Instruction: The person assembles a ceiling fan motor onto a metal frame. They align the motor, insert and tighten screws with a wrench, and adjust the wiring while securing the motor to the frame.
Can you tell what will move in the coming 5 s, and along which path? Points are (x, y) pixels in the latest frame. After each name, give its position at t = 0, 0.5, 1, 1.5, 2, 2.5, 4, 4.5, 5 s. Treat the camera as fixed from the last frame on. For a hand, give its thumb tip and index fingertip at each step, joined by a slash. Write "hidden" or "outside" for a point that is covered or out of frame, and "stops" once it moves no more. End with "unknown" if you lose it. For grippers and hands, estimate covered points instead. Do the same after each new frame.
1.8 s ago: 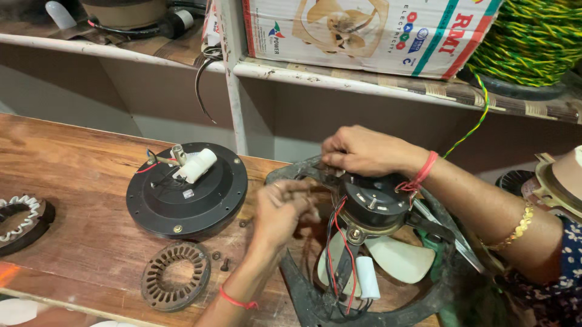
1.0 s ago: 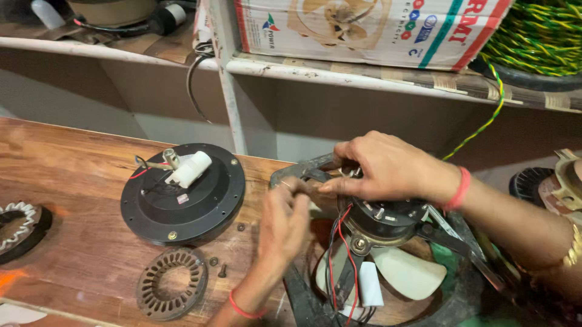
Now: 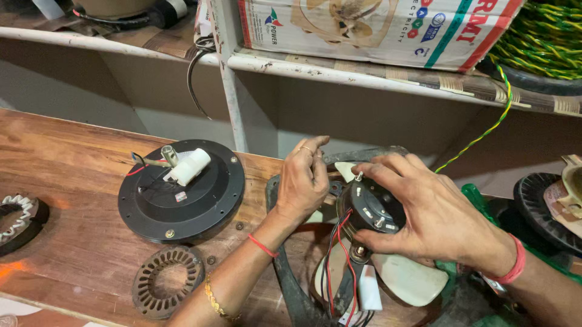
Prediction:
left hand: (316, 154)/(325, 138) (320, 160)/(328, 139) (315, 161)/(324, 142) (320, 205)/(316, 195) (332, 200)/(331, 190) (330, 200)/(326, 184) (324, 187)/(322, 188) (325, 194)/(329, 184) (323, 188)/(330, 204)

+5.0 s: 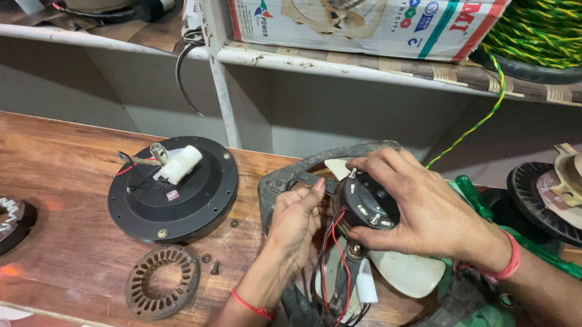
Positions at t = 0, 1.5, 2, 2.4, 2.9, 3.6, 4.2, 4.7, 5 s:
black fan motor with metal frame and white blades: (368, 208) (368, 209) (367, 213) (366, 214) (371, 215) (372, 213) (376, 221) stops
small dark metal nut: (234, 223) (234, 223) (234, 223) (234, 223) hidden hidden (316, 181) hidden hidden
left hand: (319, 182)/(326, 198) (322, 176)/(317, 203) (325, 179)/(324, 203) (310, 180)/(324, 196) (245, 238)/(244, 232) (239, 234)/(242, 226) (310, 177)/(277, 131) (317, 200)/(325, 198) (330, 200)/(332, 194)
right hand: (355, 236)/(352, 161) (353, 252)/(357, 154) (352, 249)/(358, 175) (363, 256)/(368, 180) (369, 257)/(369, 179) (369, 248)/(380, 167) (322, 201)/(314, 180) (332, 186)/(326, 175) (331, 194)/(329, 182)

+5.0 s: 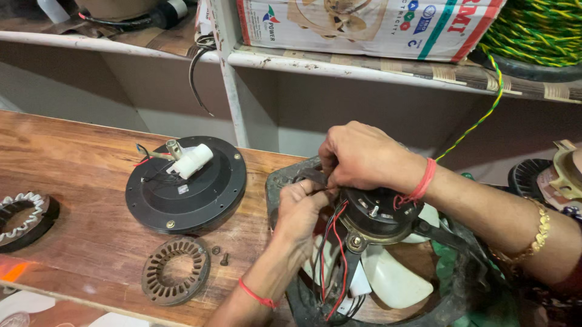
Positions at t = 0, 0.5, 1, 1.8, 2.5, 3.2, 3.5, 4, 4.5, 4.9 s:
right hand: (335, 188)/(334, 176) (334, 188)/(336, 174) (331, 182)/(337, 172) (339, 185)/(339, 177) (333, 192)/(339, 184) (333, 192)/(339, 170) (326, 188)/(344, 168) (336, 190)/(342, 176) (342, 185)/(343, 174) (331, 194)/(335, 175)

